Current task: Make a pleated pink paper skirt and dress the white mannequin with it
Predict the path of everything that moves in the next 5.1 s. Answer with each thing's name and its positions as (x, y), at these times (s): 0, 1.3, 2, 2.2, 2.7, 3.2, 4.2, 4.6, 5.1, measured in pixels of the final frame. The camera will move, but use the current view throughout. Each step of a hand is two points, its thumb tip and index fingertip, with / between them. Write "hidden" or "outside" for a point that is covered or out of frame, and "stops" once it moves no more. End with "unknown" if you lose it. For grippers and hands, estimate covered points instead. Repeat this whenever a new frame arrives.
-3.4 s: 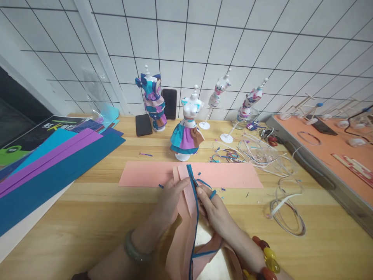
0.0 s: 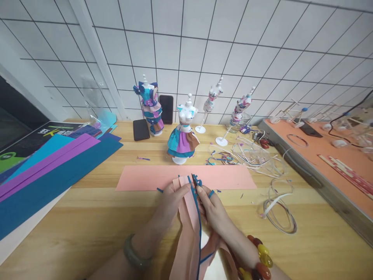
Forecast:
pink paper strip with blue edge: (188, 250) (170, 241) (169, 248) (167, 253) (169, 263) (211, 229) (223, 122) (243, 160) (226, 166)
small thread snips: (196, 182) (254, 145) (221, 152) (215, 148) hidden hidden hidden hidden hidden
thin blue paper trimming: (203, 186) (243, 159) (216, 154) (213, 151) (219, 148) stops
left hand: (195, 184)/(198, 179) (169, 169)/(167, 168) (176, 174)/(174, 170) (178, 176)/(177, 173) (197, 198)/(198, 190) (204, 236)/(202, 223) (198, 203)/(202, 195) (192, 202)/(194, 192) (171, 172)/(167, 173)
right hand: (197, 186)/(198, 200) (263, 132)/(272, 136) (220, 155)/(220, 153) (218, 155)/(219, 152) (190, 174)/(194, 185) (264, 97)/(258, 107) unknown

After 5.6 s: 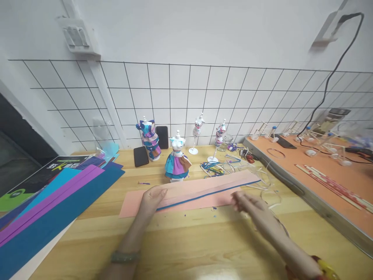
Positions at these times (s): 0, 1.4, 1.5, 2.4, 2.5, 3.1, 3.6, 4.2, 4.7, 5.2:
pink paper strip with blue edge: (201, 189) (197, 185) (197, 184) (203, 186) (205, 188) (225, 192) (216, 194) stops
white mannequin with teal and purple skirt: (177, 160) (177, 160) (177, 160) (177, 160) (177, 160) (177, 160) (177, 161) (174, 162) (161, 169) (169, 180)
left hand: (168, 190)/(168, 189) (165, 186)/(164, 185) (162, 185)/(162, 184) (161, 186)/(160, 185) (165, 188)/(164, 188) (191, 207)/(193, 213) (174, 160)/(165, 150) (177, 156)/(173, 151) (163, 152)/(161, 148) (172, 163)/(172, 162)
right hand: (234, 196)/(232, 202) (213, 178)/(216, 184) (217, 176)/(218, 181) unknown

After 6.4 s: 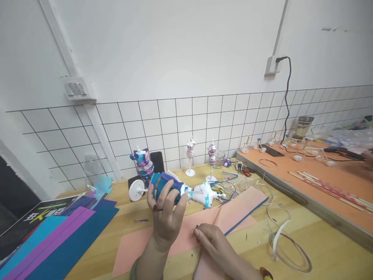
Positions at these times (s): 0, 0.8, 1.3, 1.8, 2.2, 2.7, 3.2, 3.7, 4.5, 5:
white mannequin with teal and purple skirt: (175, 191) (172, 188) (167, 198) (172, 207) (172, 209) (168, 207) (165, 209) (165, 211) (166, 211) (173, 213)
small thread snips: hidden hidden hidden hidden hidden hidden hidden (205, 189) (203, 182) (192, 183)
left hand: (181, 195)/(186, 197) (177, 188)/(176, 185) (164, 182)/(159, 177) (171, 186)/(169, 182) (172, 189)/(170, 184) (169, 189)/(168, 188) (165, 190)/(165, 187) (165, 191)/(165, 190) (168, 192)/(168, 194) (173, 193)/(175, 190)
right hand: (196, 229)/(201, 245) (195, 229)/(201, 247) (198, 224)/(199, 239) (196, 229)/(200, 245) (195, 230)/(200, 246) (211, 204)/(207, 206) (209, 195)/(208, 189) (212, 187)/(210, 188) (213, 179)/(214, 184) (201, 181)/(199, 187)

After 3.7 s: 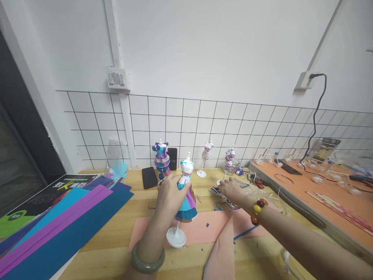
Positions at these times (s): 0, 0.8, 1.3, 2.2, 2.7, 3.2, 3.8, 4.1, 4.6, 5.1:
white mannequin with teal and purple skirt: (185, 201) (185, 202) (195, 204) (189, 200) (186, 198) (199, 209) (200, 211) (201, 212) (203, 213) (204, 214)
small thread snips: (217, 191) (218, 183) (209, 182) (220, 180) (229, 185) (212, 192) (215, 194) (214, 192) (215, 194) (210, 190)
thin blue paper trimming: (222, 195) (222, 195) (222, 195) (212, 203) (212, 210) stops
left hand: (187, 183)/(186, 183) (189, 185)/(188, 186) (197, 185)/(197, 183) (191, 183)/(189, 184) (190, 182)/(186, 180) (202, 190)/(202, 186) (203, 190)/(203, 188) (204, 191)/(204, 193) (206, 192)/(206, 195) (206, 192)/(204, 197)
right hand: (224, 190)/(222, 191) (228, 182)/(228, 187) (219, 181)/(216, 186) (227, 183)/(219, 182) (225, 187)/(219, 191) (211, 192)/(215, 205) (212, 190)/(213, 202) (212, 189)/(215, 203) (212, 189)/(215, 202) (210, 191)/(213, 200)

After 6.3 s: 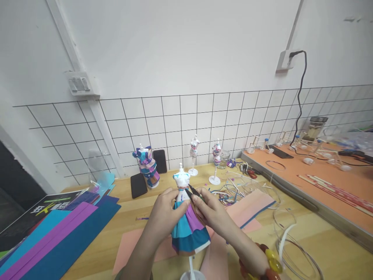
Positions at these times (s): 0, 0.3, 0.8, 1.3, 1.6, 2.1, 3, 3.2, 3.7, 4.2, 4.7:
white mannequin with teal and purple skirt: (187, 224) (187, 223) (184, 218) (185, 219) (180, 216) (174, 214) (185, 221) (184, 223) (186, 224) stops
small thread snips: (194, 194) (194, 194) (197, 200) (199, 203) (197, 204) (204, 195) (204, 191) (204, 191) (204, 191) hidden hidden
left hand: (188, 200)/(189, 203) (187, 199)/(187, 204) (185, 198)/(183, 202) (185, 198)/(183, 204) (182, 196)/(181, 200) (175, 193)/(176, 195) (180, 193)/(182, 189) (180, 192)/(184, 192) (181, 195)/(186, 201) (178, 193)/(183, 197) (180, 193)/(183, 196)
right hand: (193, 194)/(195, 202) (194, 197)/(192, 198) (198, 188)/(195, 207) (195, 194)/(201, 210) (193, 195)/(195, 210) (206, 197)/(205, 204) (185, 202)/(182, 202) (185, 204)/(183, 201) (186, 206)/(188, 205) (187, 203)/(185, 201) (187, 204)/(186, 205)

